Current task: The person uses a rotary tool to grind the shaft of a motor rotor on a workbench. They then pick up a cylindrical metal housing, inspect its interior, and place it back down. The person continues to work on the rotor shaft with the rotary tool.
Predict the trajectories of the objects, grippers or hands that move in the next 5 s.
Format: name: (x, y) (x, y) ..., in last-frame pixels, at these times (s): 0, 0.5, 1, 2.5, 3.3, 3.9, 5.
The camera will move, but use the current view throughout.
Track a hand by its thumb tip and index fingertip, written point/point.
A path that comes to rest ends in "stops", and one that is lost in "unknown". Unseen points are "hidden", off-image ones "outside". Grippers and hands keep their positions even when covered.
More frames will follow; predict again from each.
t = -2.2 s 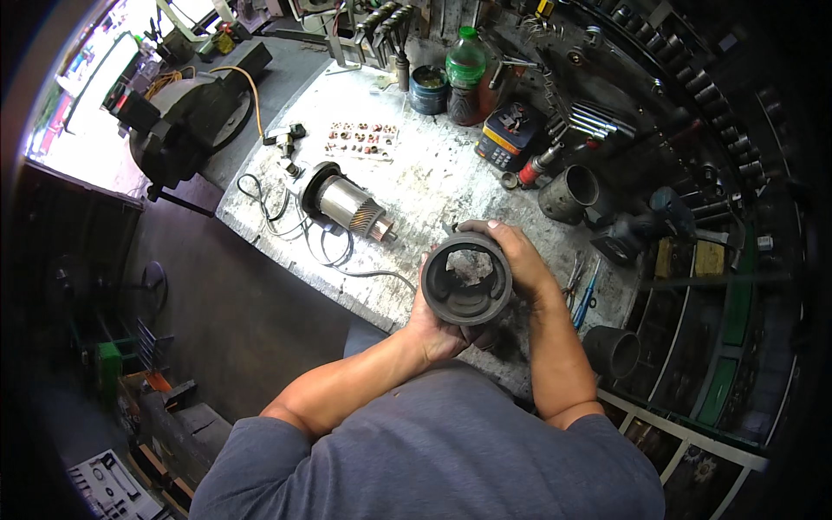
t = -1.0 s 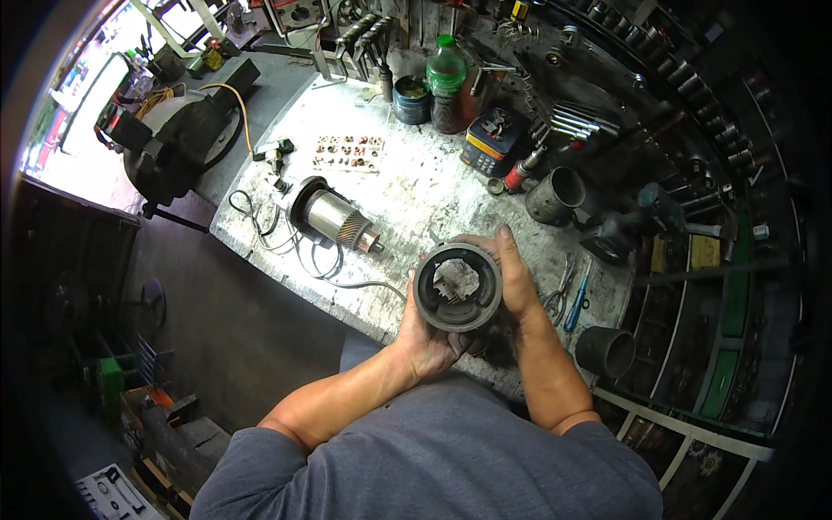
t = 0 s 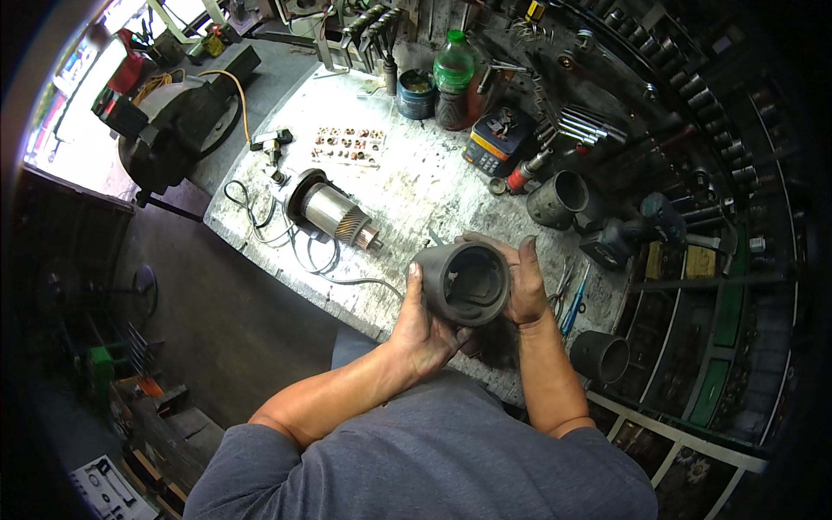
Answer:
dark cylindrical metal housing: (463, 281) (453, 286) (457, 290) (445, 281) (448, 284) (431, 280) (409, 285)
left hand: (410, 264)/(460, 271) (420, 263)/(465, 278) (406, 262)/(463, 282) (445, 313)/(420, 276) (421, 307)/(415, 269) (384, 290)/(434, 278) (354, 278)/(436, 271)
right hand: (533, 234)/(463, 237) (548, 254)/(457, 236) (546, 261)/(458, 248) (461, 267)/(446, 259) (459, 273)/(461, 252) (476, 247)/(436, 244) (442, 274)/(468, 236)

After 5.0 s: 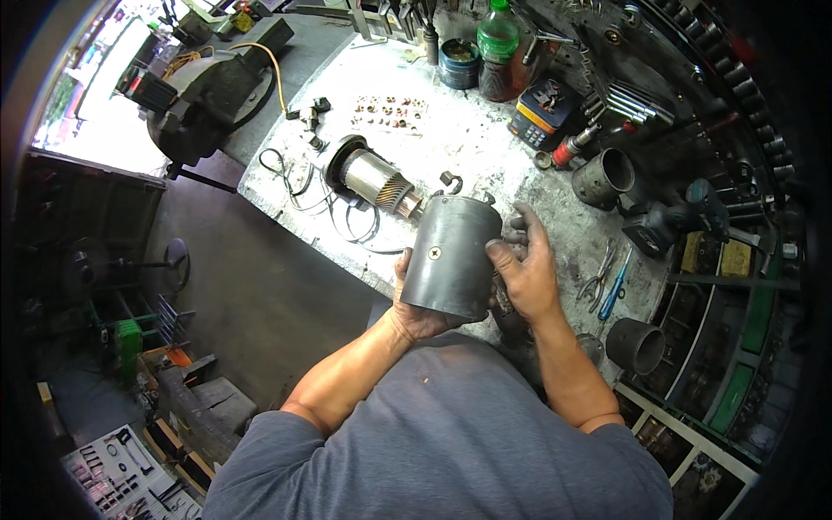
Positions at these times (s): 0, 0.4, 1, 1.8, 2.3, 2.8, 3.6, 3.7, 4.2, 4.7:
dark cylindrical metal housing: (451, 256) (448, 254) (480, 254) (481, 261) (484, 263) (487, 265) (475, 266) (481, 266) (523, 204) (527, 202)
left hand: (394, 246)/(479, 244) (401, 234)/(472, 248) (466, 326)/(444, 246) (474, 323)/(446, 256) (484, 318)/(459, 272) (457, 276)/(465, 271) (426, 275)/(471, 272) (449, 291)/(470, 264) (502, 249)/(485, 176) (411, 302)/(396, 260)
right hand: (487, 246)/(513, 210) (502, 227)/(449, 221) (504, 220)/(487, 219) (503, 229)/(500, 229) (507, 233)/(501, 230) (506, 237)/(508, 230) (486, 265)/(525, 228) (482, 270)/(525, 225) (508, 220)/(555, 190) (506, 225)/(548, 203)

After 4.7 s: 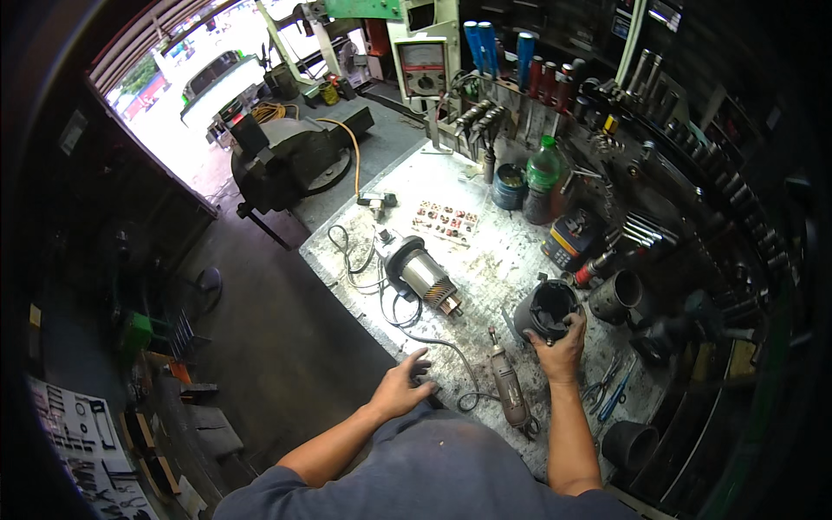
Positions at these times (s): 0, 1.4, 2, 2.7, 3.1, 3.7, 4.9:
motor rotor with end flange: (421, 274) (423, 278) (411, 256) (402, 231) (398, 232) (395, 231) (404, 240)
left hand: (433, 385)/(427, 348) (412, 257)/(409, 236) (401, 222)/(398, 226) (393, 210)/(393, 225) (389, 212)/(386, 229) (380, 221)/(388, 226) (379, 232)/(394, 219)
right hand: (527, 332)/(565, 316) (442, 337)/(493, 321) (414, 277)/(444, 267) (402, 243)/(432, 217) (405, 244)/(424, 213) (391, 243)/(421, 208) (403, 257)/(437, 227)

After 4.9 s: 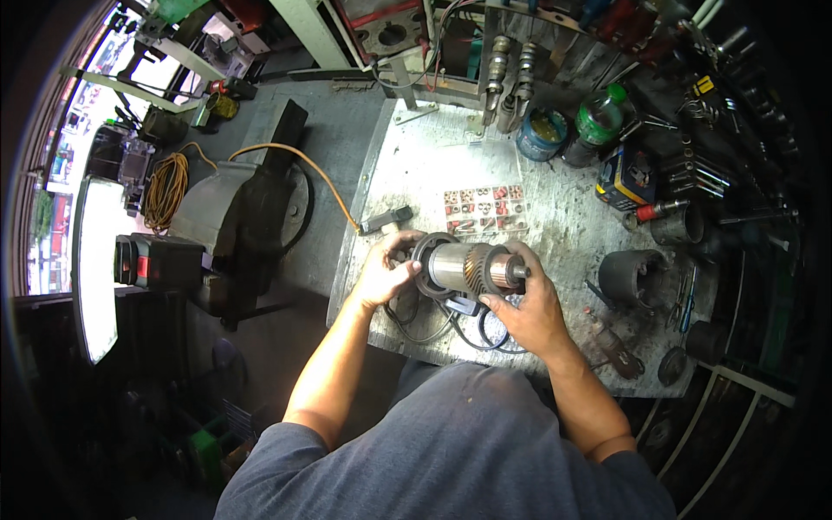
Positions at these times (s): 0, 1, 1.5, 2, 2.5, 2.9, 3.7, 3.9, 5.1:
motor rotor with end flange: (462, 268) (431, 265) (434, 267) (437, 281) (435, 269) (444, 273) (474, 286) (479, 290) (481, 289)
left hand: (418, 267)/(419, 234) (390, 267)/(398, 243) (403, 272)/(402, 239) (398, 260)/(402, 248) (409, 247)/(407, 240) (421, 251)/(411, 242) (445, 269)/(435, 252) (446, 279)/(441, 253) (430, 273)/(445, 248)
right hand: (483, 298)/(505, 243) (443, 290)/(457, 227) (446, 296)/(458, 235) (466, 320)/(481, 268) (566, 312)/(585, 267) (678, 324)/(676, 320) (694, 306)/(699, 301) (665, 305)/(670, 285) (515, 278)/(515, 273)

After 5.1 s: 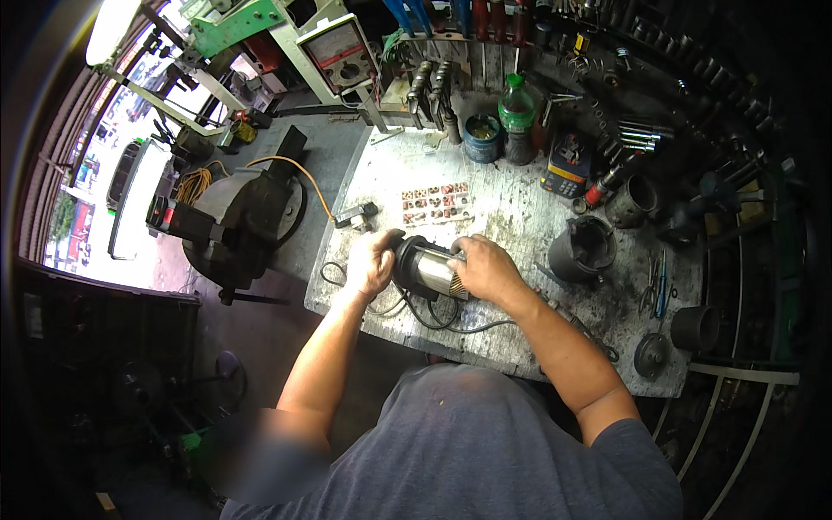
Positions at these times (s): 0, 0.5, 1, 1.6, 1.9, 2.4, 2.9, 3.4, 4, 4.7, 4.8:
long thin metal bolt: hidden hidden (469, 259) (439, 288) (444, 290) (450, 293) (458, 293) (457, 297) (461, 295) (463, 268) (461, 266)
right hand: (458, 256)/(460, 253) (473, 261)/(472, 253) (496, 274)/(490, 265) (459, 297)/(460, 288) (468, 300)/(472, 288) (482, 305)/(488, 303) (487, 308)/(496, 303) (487, 308)/(495, 305) (490, 307)/(500, 299) (499, 289)/(502, 280) (498, 282)/(500, 274)

